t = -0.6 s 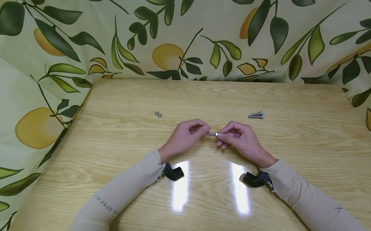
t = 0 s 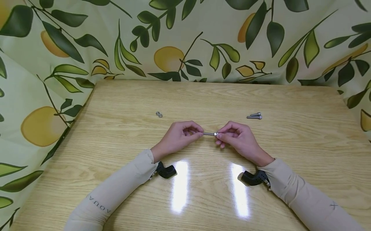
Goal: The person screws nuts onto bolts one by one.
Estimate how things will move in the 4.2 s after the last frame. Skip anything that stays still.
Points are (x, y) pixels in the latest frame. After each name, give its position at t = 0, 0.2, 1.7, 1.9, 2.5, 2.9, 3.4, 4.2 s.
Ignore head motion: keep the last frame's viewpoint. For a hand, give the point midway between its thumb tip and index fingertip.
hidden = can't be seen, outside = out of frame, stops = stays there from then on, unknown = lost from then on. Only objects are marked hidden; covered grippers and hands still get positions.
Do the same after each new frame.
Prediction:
left hand: (205, 135) (204, 136) (201, 140) (201, 140) (201, 140) (196, 134) (175, 117) (163, 113)
right hand: (220, 135) (219, 136) (213, 141) (213, 141) (212, 141) (216, 136) (233, 120) (254, 111)

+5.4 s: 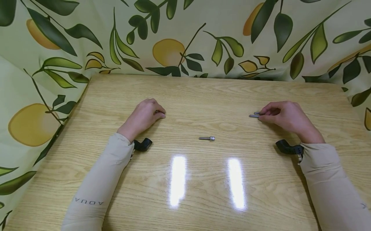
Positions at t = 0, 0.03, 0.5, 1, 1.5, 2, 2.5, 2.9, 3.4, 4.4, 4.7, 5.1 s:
long steel bolt: (256, 116) (256, 116) (256, 117) (256, 116) (257, 115) (256, 112) (249, 111) (239, 112) (232, 114) (217, 118) (215, 118) (211, 120)
steel hex nut: hidden hidden hidden (166, 115) (167, 114) (174, 113) (182, 113) (187, 115) (189, 116) (198, 119) (202, 119) (204, 120)
left hand: (166, 114) (166, 114) (168, 116) (168, 116) (170, 113) (176, 114) (184, 115) (188, 116) (190, 118) (199, 120) (203, 119) (204, 120)
right hand: (264, 116) (263, 117) (264, 119) (264, 119) (265, 118) (264, 114) (257, 112) (247, 112) (239, 114) (225, 119) (223, 119) (219, 121)

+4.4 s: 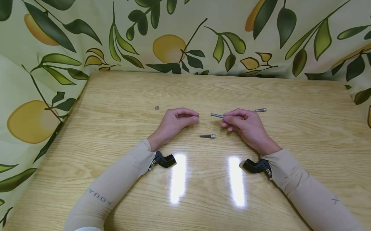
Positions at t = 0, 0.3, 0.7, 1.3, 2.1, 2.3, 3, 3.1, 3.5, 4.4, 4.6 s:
long steel bolt: (218, 116) (216, 116) (212, 118) (212, 121) stops
steel hex nut: (198, 117) (203, 117) (204, 118) (204, 120) stops
left hand: (200, 117) (204, 117) (205, 118) (206, 120) (206, 118) (206, 119) (207, 121) stops
right hand: (226, 117) (224, 117) (220, 119) (220, 122) stops

